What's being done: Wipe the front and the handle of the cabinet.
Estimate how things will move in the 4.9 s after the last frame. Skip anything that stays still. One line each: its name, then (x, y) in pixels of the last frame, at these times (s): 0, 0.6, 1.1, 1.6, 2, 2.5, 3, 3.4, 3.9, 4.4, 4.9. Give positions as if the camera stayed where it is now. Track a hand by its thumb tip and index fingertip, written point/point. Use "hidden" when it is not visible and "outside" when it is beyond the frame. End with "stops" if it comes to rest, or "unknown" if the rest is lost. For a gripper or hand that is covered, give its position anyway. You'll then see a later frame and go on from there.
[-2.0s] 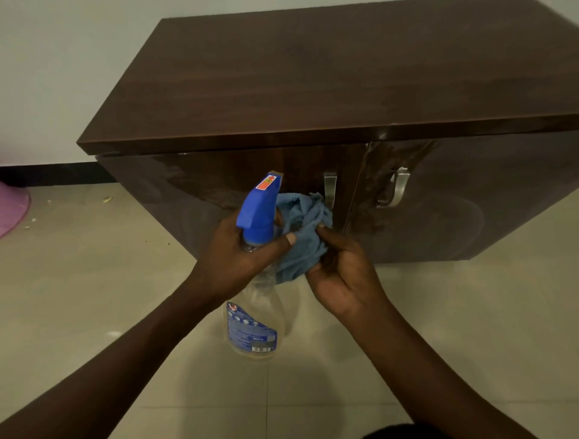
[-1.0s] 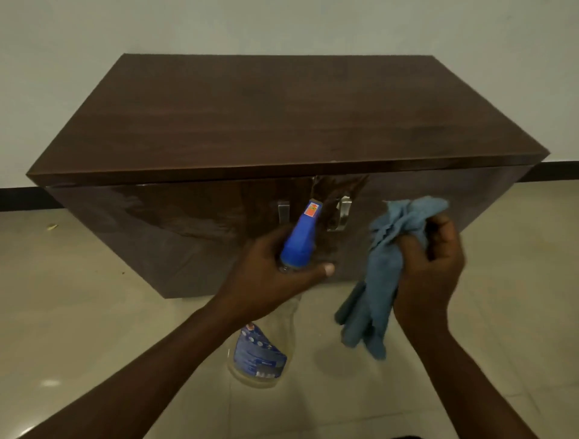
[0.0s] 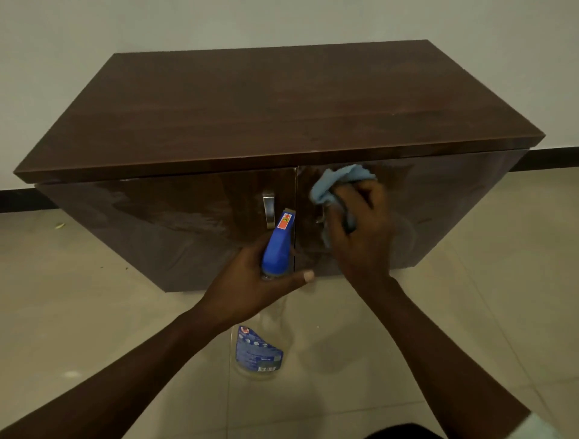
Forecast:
clear spray bottle with blue nozzle: (268, 299) (262, 295) (268, 290) (261, 294) (264, 290) (265, 293) (266, 281) (267, 282) (256, 280) (249, 288) (253, 290)
blue cleaning rag: (337, 188) (324, 225) (320, 211) (319, 224) (317, 232) (317, 235) (322, 234) (314, 229) (312, 222) (311, 217) (321, 211)
left hand: (314, 272)/(290, 266) (305, 268)/(288, 259) (312, 265)/(290, 259) (304, 267)/(289, 258) (305, 263)/(292, 248) (307, 265)/(293, 254) (304, 255)/(292, 240) (309, 253)/(293, 240) (292, 244)/(280, 236) (286, 251)/(275, 244) (294, 255)/(281, 244)
right hand: (333, 203)/(339, 184) (318, 232)/(324, 219) (322, 200)/(324, 184) (318, 221)/(317, 205) (315, 240)/(311, 222) (313, 239)/(316, 220) (329, 223)/(346, 209) (313, 237)/(318, 218) (314, 219)/(323, 199) (320, 194)/(332, 186) (312, 221)/(328, 197)

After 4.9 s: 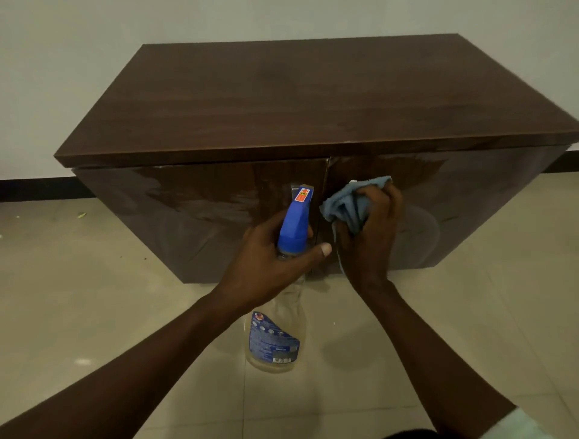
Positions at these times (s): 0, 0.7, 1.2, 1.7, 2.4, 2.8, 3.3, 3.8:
clear spray bottle with blue nozzle: (283, 279) (254, 271) (247, 262) (226, 262) (167, 266) (173, 316) (130, 305) (127, 313)
blue cleaning rag: (349, 204) (306, 257) (289, 242) (270, 253) (252, 177) (318, 144) (209, 255) (178, 278)
left hand: (327, 245)/(311, 235) (293, 229)/(281, 221) (280, 218)/(268, 212) (257, 221)/(249, 216) (198, 231)/(188, 223) (214, 281)/(199, 271) (177, 266)/(150, 255) (160, 272)/(146, 258)
right hand: (338, 214)/(357, 189) (320, 229)/(320, 224) (285, 218)/(303, 213) (270, 242)/(273, 222) (258, 189)/(270, 155) (313, 125)/(348, 97) (213, 251)/(185, 221) (172, 256)/(162, 239)

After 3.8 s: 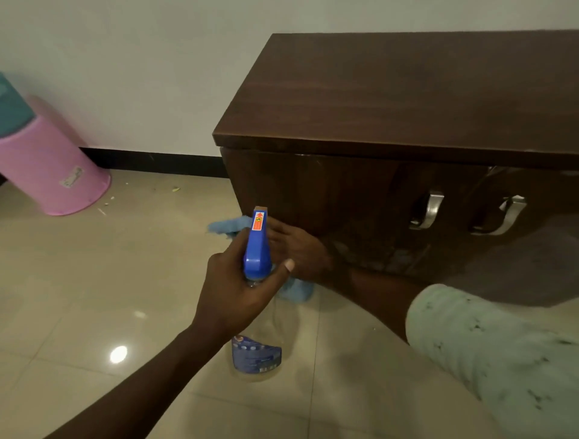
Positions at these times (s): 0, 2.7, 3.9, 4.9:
clear spray bottle with blue nozzle: (257, 296) (374, 305) (387, 309) (394, 304)
blue cleaning rag: (276, 267) hidden outside outside
left hand: (292, 262)/(274, 245) (420, 283)/(390, 268) (434, 293)/(406, 274) (443, 289)/(413, 267)

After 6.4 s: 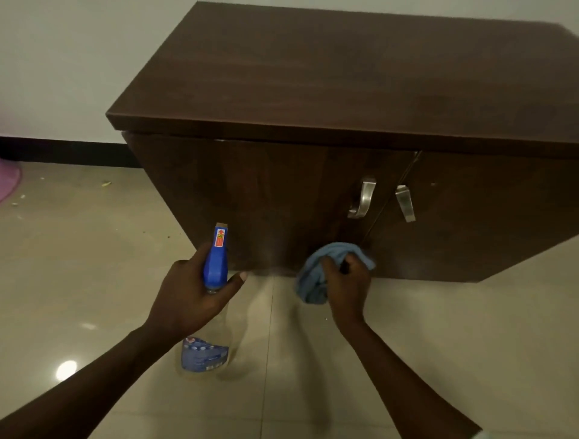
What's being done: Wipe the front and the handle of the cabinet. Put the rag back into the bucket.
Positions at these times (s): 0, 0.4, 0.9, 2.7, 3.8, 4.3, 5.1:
clear spray bottle with blue nozzle: (211, 305) (217, 308) (192, 327) (178, 321) (250, 384) outside hidden
blue cleaning rag: (324, 267) (310, 281) (253, 287) (248, 254) (401, 213) (442, 52) outside
left hand: (246, 273)/(229, 253) (251, 277)/(235, 258) (234, 291)/(215, 274) (222, 284)/(199, 267) (330, 313)/(282, 287) outside unknown
right hand: (329, 257)/(332, 262) (310, 274)/(309, 282) (263, 278)/(258, 278) (267, 247)/(263, 243) (419, 155)/(407, 196) (406, 15)/(382, 25) outside

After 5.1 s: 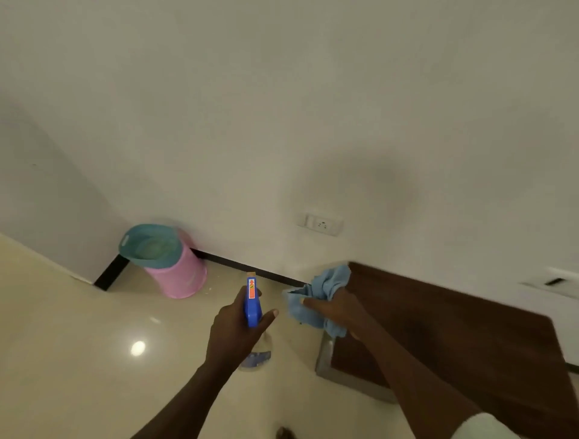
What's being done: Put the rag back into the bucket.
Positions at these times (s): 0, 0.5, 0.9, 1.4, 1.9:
clear spray bottle with blue nozzle: (254, 328) (157, 260) (114, 217) (121, 224) (123, 228)
blue cleaning rag: (318, 297) (246, 246) (150, 213) (146, 231) (144, 242)
left hand: (277, 310)/(259, 295) (175, 250)/(161, 239) (124, 210)/(116, 203) (129, 219)/(123, 215) (132, 225)/(124, 218)
right hand: (312, 301)/(326, 302) (251, 253)/(246, 245) (146, 217)/(151, 219) (144, 237)/(147, 227) (149, 230)/(151, 234)

